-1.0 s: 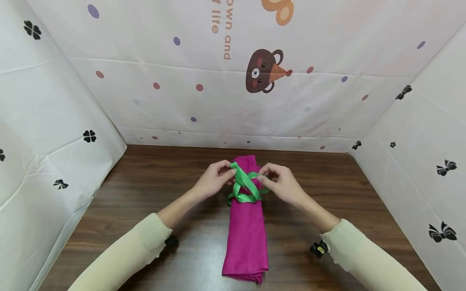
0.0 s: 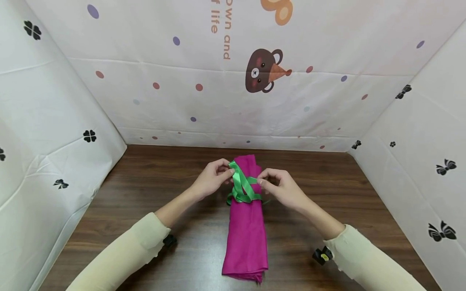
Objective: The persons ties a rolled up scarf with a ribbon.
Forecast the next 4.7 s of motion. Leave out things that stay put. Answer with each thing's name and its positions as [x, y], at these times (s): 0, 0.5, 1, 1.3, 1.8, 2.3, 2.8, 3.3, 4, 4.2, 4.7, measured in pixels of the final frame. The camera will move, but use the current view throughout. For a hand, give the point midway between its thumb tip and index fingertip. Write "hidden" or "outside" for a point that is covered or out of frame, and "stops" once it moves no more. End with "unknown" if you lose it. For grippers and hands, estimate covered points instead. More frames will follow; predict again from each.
green satin ribbon: [244, 186] [243, 187] [237, 196] [237, 196] [244, 193] [239, 194] stops
left hand: [235, 171] [235, 169] [234, 169] [236, 171] [241, 168] [235, 167] [235, 169] [225, 167] [229, 177] [235, 184] [235, 192]
right hand: [259, 184] [257, 188] [256, 189] [255, 187] [254, 187] [245, 194] stops

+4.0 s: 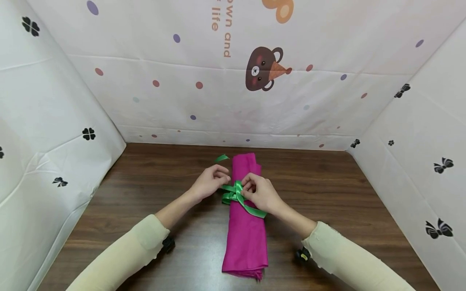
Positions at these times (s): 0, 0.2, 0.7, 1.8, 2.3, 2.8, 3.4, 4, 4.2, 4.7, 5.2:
left hand: [229, 175] [235, 182] [235, 190] [238, 185] [239, 188] [239, 186] [239, 186] [240, 186] [239, 186] [237, 187] [235, 190]
right hand: [242, 191] [243, 191] [243, 191] [242, 196] [245, 192] [247, 192] [244, 192] [246, 189] [245, 189] [252, 188] [256, 189]

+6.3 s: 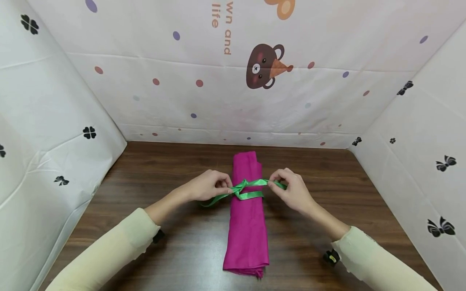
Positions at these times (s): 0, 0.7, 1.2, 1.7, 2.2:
left hand: [232, 193] [223, 189] [216, 190] [213, 192] [208, 195]
right hand: [271, 184] [283, 187] [289, 190] [293, 193] [293, 196]

